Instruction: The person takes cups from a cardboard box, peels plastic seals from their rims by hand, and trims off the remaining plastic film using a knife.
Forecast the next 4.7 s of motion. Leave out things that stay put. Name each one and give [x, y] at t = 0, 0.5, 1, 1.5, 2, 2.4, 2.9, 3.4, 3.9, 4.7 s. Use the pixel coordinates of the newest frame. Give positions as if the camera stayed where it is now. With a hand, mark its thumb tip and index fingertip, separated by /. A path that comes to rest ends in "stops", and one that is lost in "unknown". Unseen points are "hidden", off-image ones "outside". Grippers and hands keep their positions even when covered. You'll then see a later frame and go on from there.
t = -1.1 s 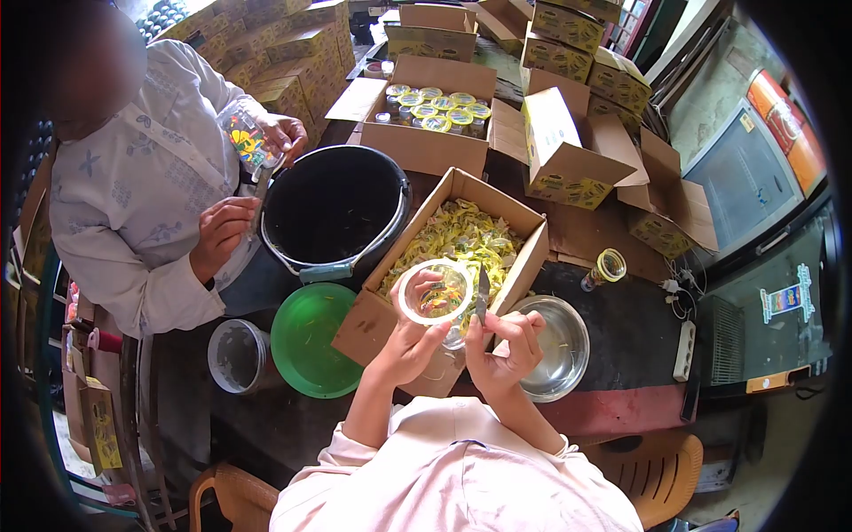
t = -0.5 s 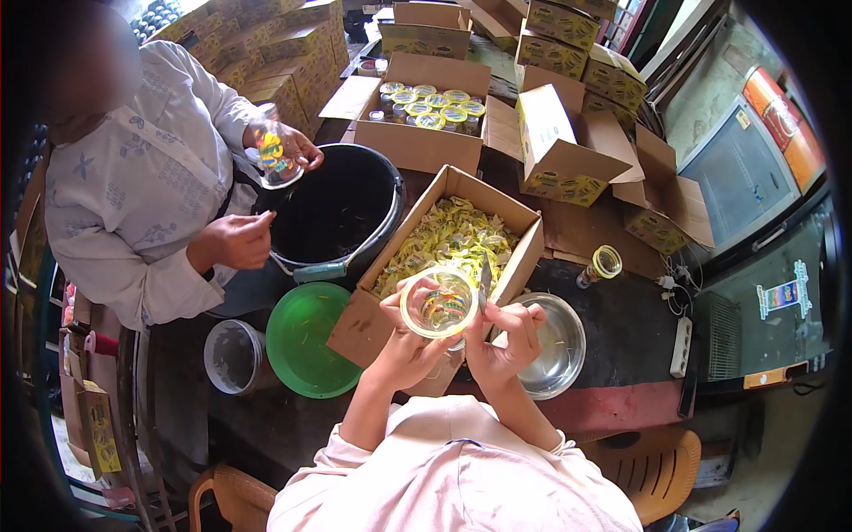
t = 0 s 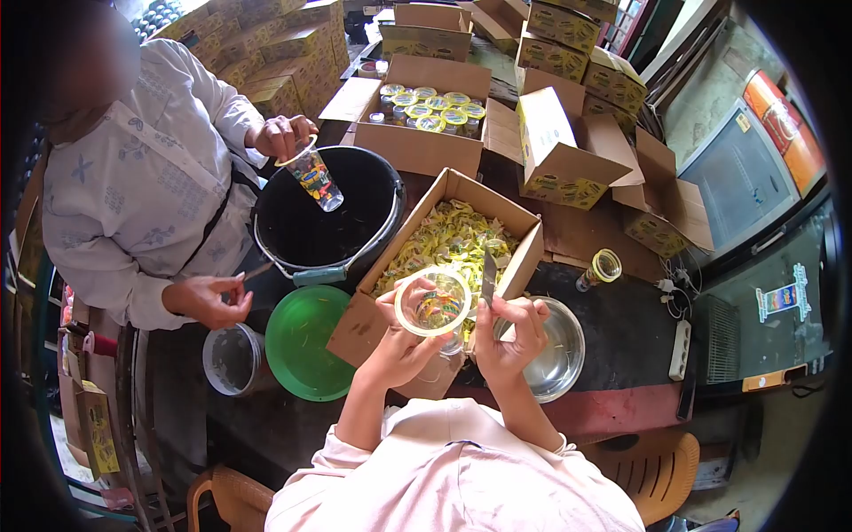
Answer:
clear plastic cup with yellow rim: [437, 309] [427, 322] [422, 330] [426, 336] [382, 339] [386, 352] [383, 375] [367, 392] [380, 396] [387, 420]
small metal knife: [487, 290] [479, 290] [462, 311] [478, 312] [475, 318] [481, 338] [501, 337] [506, 360] [459, 369] [457, 369]
left hand: [447, 338]/[437, 292] [428, 345]/[421, 287] [452, 360]/[428, 297] [448, 360]/[431, 299] [401, 343]/[377, 302] [403, 357]/[378, 314] [402, 380]/[376, 337] [386, 399]/[360, 359] [410, 413]/[374, 370] [416, 429]/[375, 391]
right hand: [480, 304]/[489, 303] [479, 310]/[486, 309] [465, 328]/[471, 328] [474, 330]/[482, 328] [477, 330]/[487, 313] [486, 352]/[499, 336] [505, 348]/[503, 336] [509, 369]/[506, 363] [464, 384]/[474, 370] [453, 376]/[468, 362]

